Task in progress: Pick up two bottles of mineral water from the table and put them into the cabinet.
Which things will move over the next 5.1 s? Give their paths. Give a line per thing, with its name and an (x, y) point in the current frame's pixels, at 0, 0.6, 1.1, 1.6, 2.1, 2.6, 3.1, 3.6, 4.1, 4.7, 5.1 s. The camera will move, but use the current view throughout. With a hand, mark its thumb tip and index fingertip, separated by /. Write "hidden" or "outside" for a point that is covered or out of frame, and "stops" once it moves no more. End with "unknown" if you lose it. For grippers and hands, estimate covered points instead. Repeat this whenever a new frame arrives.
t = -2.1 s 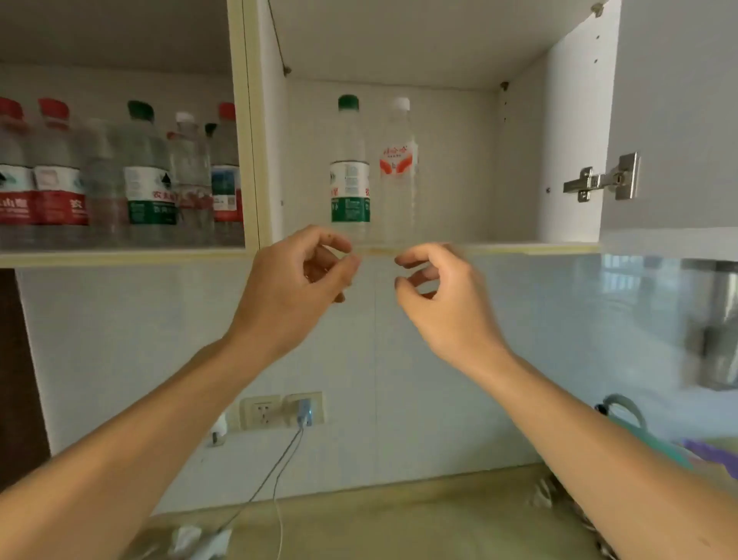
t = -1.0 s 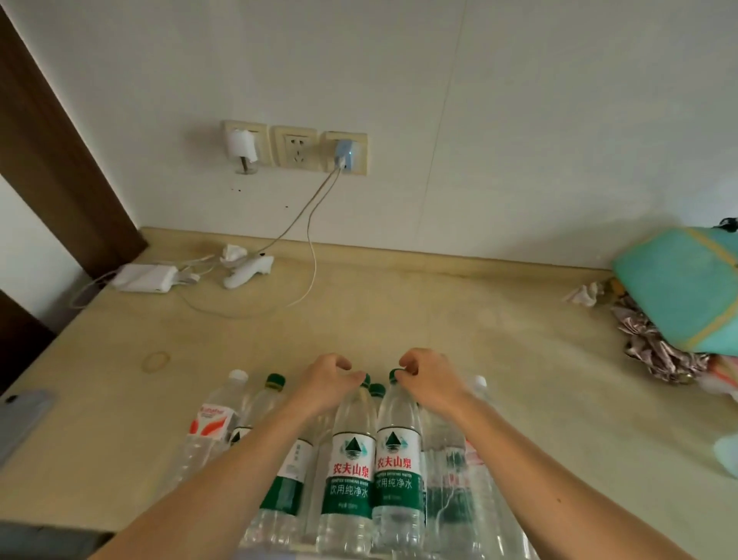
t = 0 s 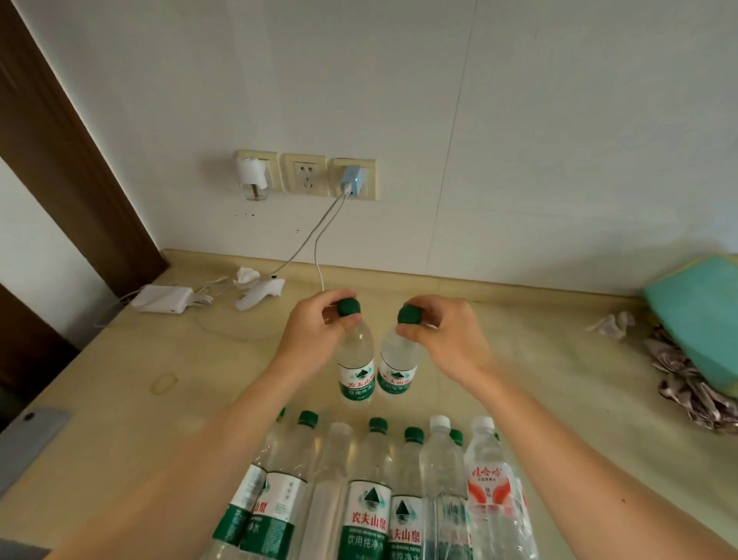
green-label water bottle: (355, 356) (362, 357) (360, 353) (358, 319) outside hidden hidden outside outside hidden hidden
green-label water bottle: (399, 356) (414, 358) (414, 356) (423, 325) hidden hidden hidden hidden hidden hidden hidden
left hand: (358, 316)/(358, 294) (373, 334)/(367, 308) (382, 377)/(359, 351) (382, 349)/(360, 322) (390, 79)/(353, 34) unknown
right hand: (396, 328)/(399, 315) (411, 331)/(414, 315) (395, 386)/(416, 348) (402, 354)/(427, 322) (431, 94)/(487, 50) unknown

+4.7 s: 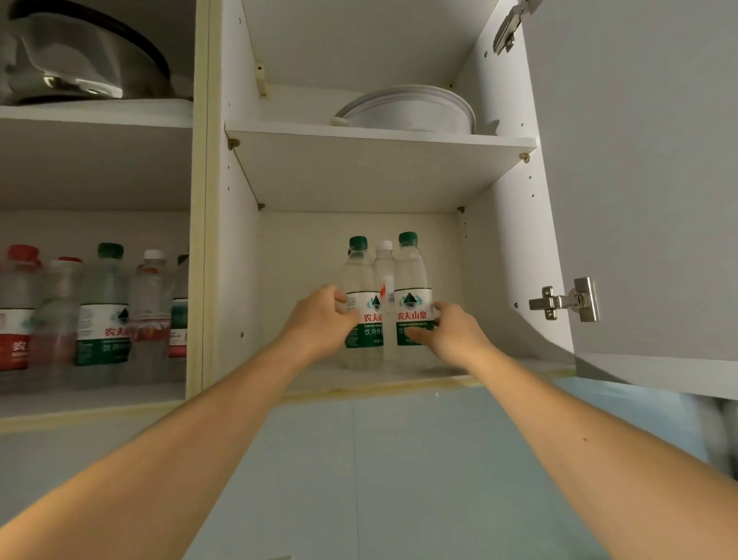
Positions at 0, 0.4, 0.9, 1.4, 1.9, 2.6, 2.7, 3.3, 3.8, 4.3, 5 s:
clear unlabeled bottle with white cap: outside outside outside outside outside outside outside outside outside outside (307, 343)
red-label bottle with white cap: outside outside outside outside outside outside outside outside outside outside (483, 305)
left hand: (359, 307)/(348, 296) (386, 383)/(378, 366) outside outside outside outside outside outside outside outside (337, 343)/(323, 313)
right hand: (408, 329)/(417, 317) (432, 415)/(416, 401) outside outside outside outside outside outside outside outside (450, 359)/(457, 339)

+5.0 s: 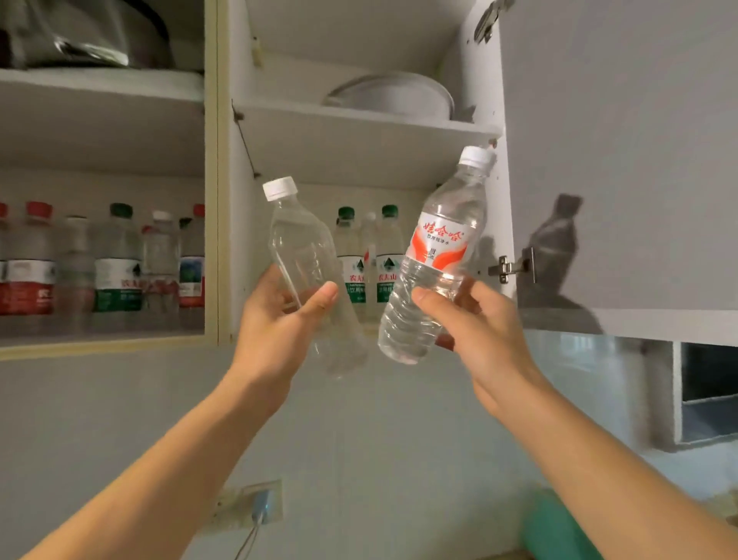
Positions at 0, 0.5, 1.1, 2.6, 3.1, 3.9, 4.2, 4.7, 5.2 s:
clear unlabeled bottle with white cap: (314, 279) (330, 259) (365, 270) (375, 271) stops
red-label bottle with white cap: (436, 256) (430, 261) (420, 267) (428, 265) stops
left hand: (333, 285)/(322, 263) (345, 255)/(334, 243) (375, 267)/(364, 263) (349, 330)/(349, 309) outside outside outside outside outside
right hand: (413, 296)/(420, 285) (417, 271)/(427, 269) (413, 273)/(420, 275) (403, 385)/(406, 361) outside outside outside outside outside

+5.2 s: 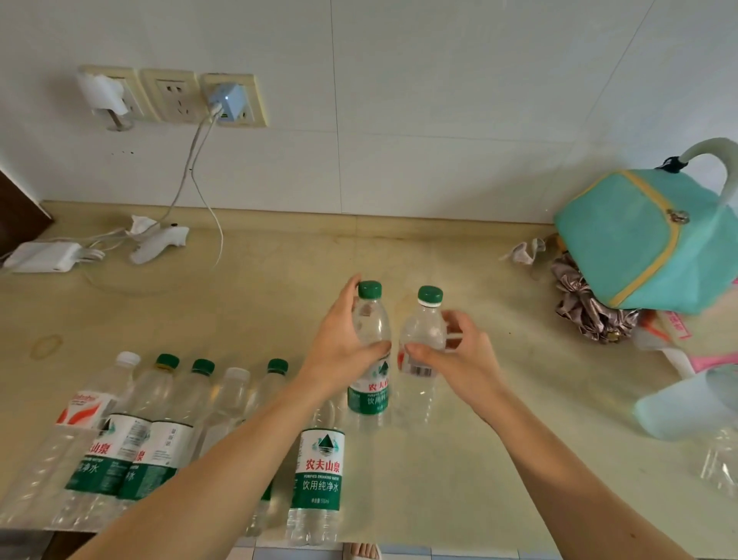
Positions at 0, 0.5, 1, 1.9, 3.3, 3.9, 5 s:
green-label water bottle: (369, 356) (363, 339) (361, 336) outside hidden hidden hidden
red-label bottle with green cap: (421, 352) (416, 343) (412, 345) outside hidden hidden hidden
left hand: (394, 348)/(361, 274) (383, 352)/(367, 290) (383, 364)/(354, 319) (263, 10)/outside unknown
right hand: (405, 347)/(430, 318) (394, 354)/(433, 310) (390, 382)/(410, 343) (318, 125)/(380, 60) unknown

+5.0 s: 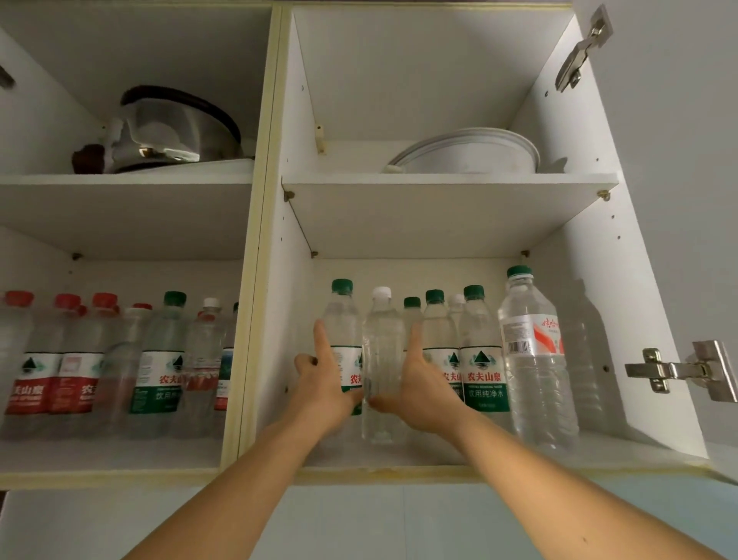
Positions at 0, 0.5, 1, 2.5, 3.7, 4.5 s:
clear unlabeled bottle with white cap: (383, 366) (366, 365) (364, 364) (355, 366) (358, 358) (358, 358)
green-label water bottle: (341, 360) (333, 363) (328, 363) stops
left hand: (365, 387)/(317, 312) (341, 404)/(353, 315) (333, 394)/(344, 306) (328, 391)/(333, 337) (352, 385)/(343, 375) (480, 372)/(436, 339)
right hand: (368, 404)/(403, 326) (356, 402)/(378, 386) (367, 403)/(365, 313) (367, 390)/(364, 326) (396, 372)/(369, 350) (507, 391)/(559, 326)

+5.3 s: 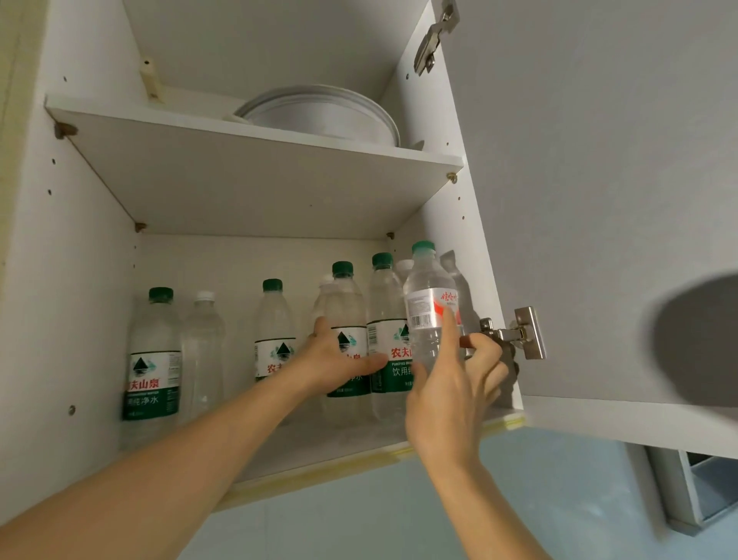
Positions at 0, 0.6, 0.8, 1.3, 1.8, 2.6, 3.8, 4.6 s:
green-label water bottle: (274, 346) (274, 346) (274, 346) (257, 351) (253, 351) (218, 355) (223, 356) (227, 360)
red-label bottle with white cap: (324, 314) (324, 314) (324, 314) (320, 333) (319, 344) (292, 334) (268, 352) (267, 355)
green-label water bottle: (345, 344) (361, 342) stops
red-label bottle with green cap: (434, 327) (448, 324) (444, 319) (390, 331) stops
left hand: (387, 358)/(337, 321) (379, 363)/(361, 331) (338, 353)/(319, 325) (299, 355)/(259, 319) (289, 367)/(267, 337) (266, 374)/(226, 324) (253, 403)/(237, 304) (256, 393)/(240, 304)
right hand: (424, 371)/(450, 304) (438, 386)/(462, 315) (415, 377)/(433, 315) (278, 298)/(272, 258) (322, 279)/(334, 274) (292, 269)/(297, 263) (301, 387)/(264, 304) (292, 372)/(280, 311)

